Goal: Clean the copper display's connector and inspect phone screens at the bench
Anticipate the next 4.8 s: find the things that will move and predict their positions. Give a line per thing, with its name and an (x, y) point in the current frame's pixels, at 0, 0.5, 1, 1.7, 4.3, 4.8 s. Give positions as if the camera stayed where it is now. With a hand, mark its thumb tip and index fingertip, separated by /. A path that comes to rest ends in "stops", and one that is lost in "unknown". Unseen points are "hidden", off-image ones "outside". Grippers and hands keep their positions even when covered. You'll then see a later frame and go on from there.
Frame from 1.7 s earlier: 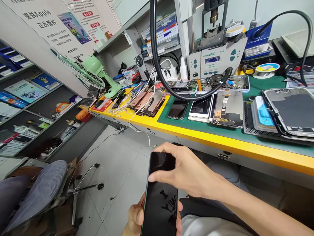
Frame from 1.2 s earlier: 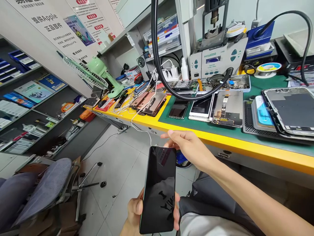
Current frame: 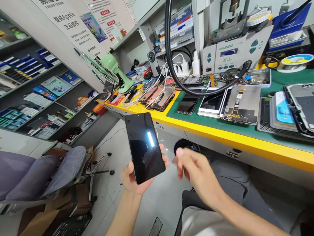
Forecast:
copper-backed phone display: (145, 147) (141, 144) (137, 150) (153, 160) hidden hidden
left hand: (132, 161)/(151, 142) (134, 167)/(158, 141) (128, 167)/(146, 139) (135, 176)/(157, 155) unknown
right hand: (176, 150)/(178, 169) (152, 175)/(165, 178) (175, 157)/(171, 172) (168, 173)/(167, 132) unknown

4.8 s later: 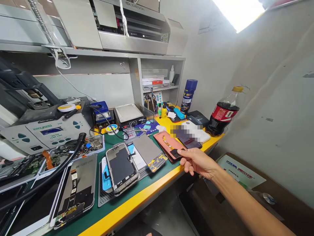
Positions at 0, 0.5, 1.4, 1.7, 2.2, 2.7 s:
right hand: (177, 152)/(181, 160) (179, 153)/(178, 161) (177, 153)/(176, 161) (177, 153)/(177, 163) (184, 164)/(181, 167) (183, 164)/(183, 166)

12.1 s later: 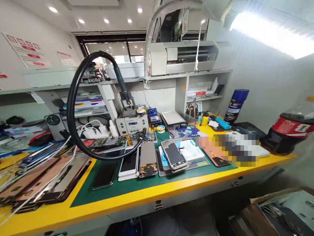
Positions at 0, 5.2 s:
silver-backed phone screen with black flex cable: (66, 177) (71, 185)

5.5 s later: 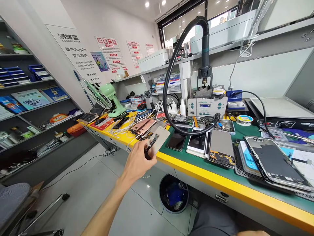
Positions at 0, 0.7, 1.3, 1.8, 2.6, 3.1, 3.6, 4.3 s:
silver-backed phone screen with black flex cable: (157, 141) (154, 143) (124, 153) (127, 161) (132, 161) (147, 157) (158, 149) (152, 144)
left hand: (153, 155)/(150, 140) (154, 153)/(150, 148) (121, 161)/(118, 156) (123, 171)/(121, 164) (128, 172)/(125, 164) (143, 167)/(138, 158) (155, 159)/(149, 150) (151, 149)/(149, 144)

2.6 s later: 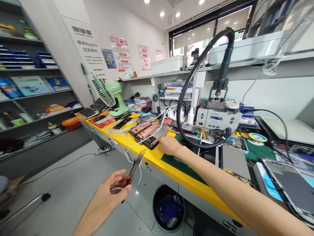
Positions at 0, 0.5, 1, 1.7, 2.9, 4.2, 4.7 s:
silver-backed phone screen with black flex cable: (134, 170) (151, 167) (164, 159) (159, 153) (144, 150) (145, 159) (165, 159)
small black phone screen: hidden (184, 151) (188, 151) (193, 155) (190, 156) stops
left hand: (130, 183)/(126, 172) (148, 179)/(141, 167) (162, 171)/(154, 159) (159, 159)/(155, 152) (141, 157)/(144, 155) (142, 166)/(147, 163) (163, 170)/(156, 155)
right hand: (159, 148)/(160, 143) (172, 154)/(173, 148) (173, 156)/(176, 150) (174, 173)/(177, 166) (166, 141)/(168, 138) (167, 207)/(161, 198) (169, 203)/(164, 187)

